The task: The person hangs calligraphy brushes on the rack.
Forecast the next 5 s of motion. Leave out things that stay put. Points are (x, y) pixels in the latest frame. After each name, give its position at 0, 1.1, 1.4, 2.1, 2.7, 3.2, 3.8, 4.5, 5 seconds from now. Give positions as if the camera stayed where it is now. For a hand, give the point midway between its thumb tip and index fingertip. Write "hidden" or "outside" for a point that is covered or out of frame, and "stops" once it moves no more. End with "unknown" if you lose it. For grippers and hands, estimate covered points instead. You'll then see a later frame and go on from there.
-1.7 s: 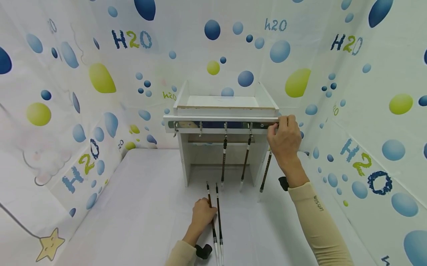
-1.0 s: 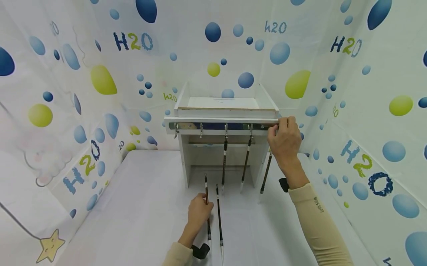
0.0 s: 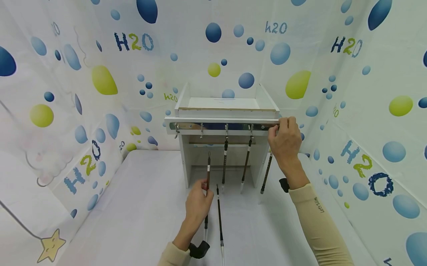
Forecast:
brown-handled calligraphy brush: (207, 196) (204, 185) (202, 184) (201, 182) (201, 181) (202, 180) (202, 173) (202, 167) (203, 164)
left hand: (204, 185) (199, 176) (197, 174) (196, 171) (196, 169) (197, 171) (197, 169) (198, 166) (199, 164)

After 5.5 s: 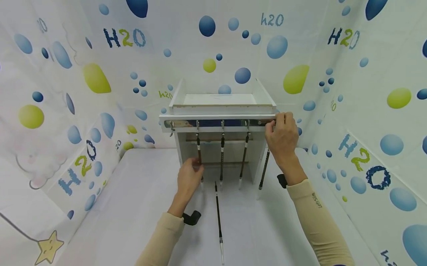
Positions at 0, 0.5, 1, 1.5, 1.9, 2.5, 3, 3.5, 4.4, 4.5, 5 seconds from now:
dark-handled calligraphy brush: (219, 219) (219, 219) (219, 219) (219, 219) (219, 219) (219, 219) (219, 219) (219, 219) (214, 208) (213, 207) (210, 201)
left hand: (195, 163) (192, 170) (196, 181) (204, 195) (208, 203) (213, 211) (214, 212) (213, 213) (209, 205) (209, 203) (205, 198)

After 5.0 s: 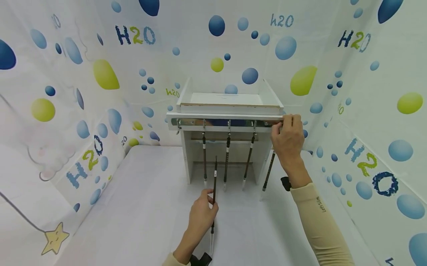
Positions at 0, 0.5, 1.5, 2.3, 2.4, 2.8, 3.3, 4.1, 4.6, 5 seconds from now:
dark-handled calligraphy brush: (214, 200) (210, 195) (189, 182) (183, 180) stops
left hand: (209, 197) (206, 193) (184, 181) (178, 179) stops

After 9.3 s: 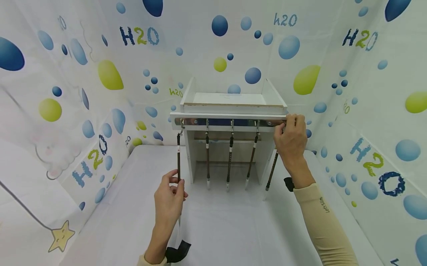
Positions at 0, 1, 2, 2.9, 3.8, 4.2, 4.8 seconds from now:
dark-handled calligraphy brush: (179, 180) (180, 175) (183, 180) (184, 171) (186, 162) stops
left hand: (175, 176) (177, 174) (181, 179) (182, 176) (185, 168) stops

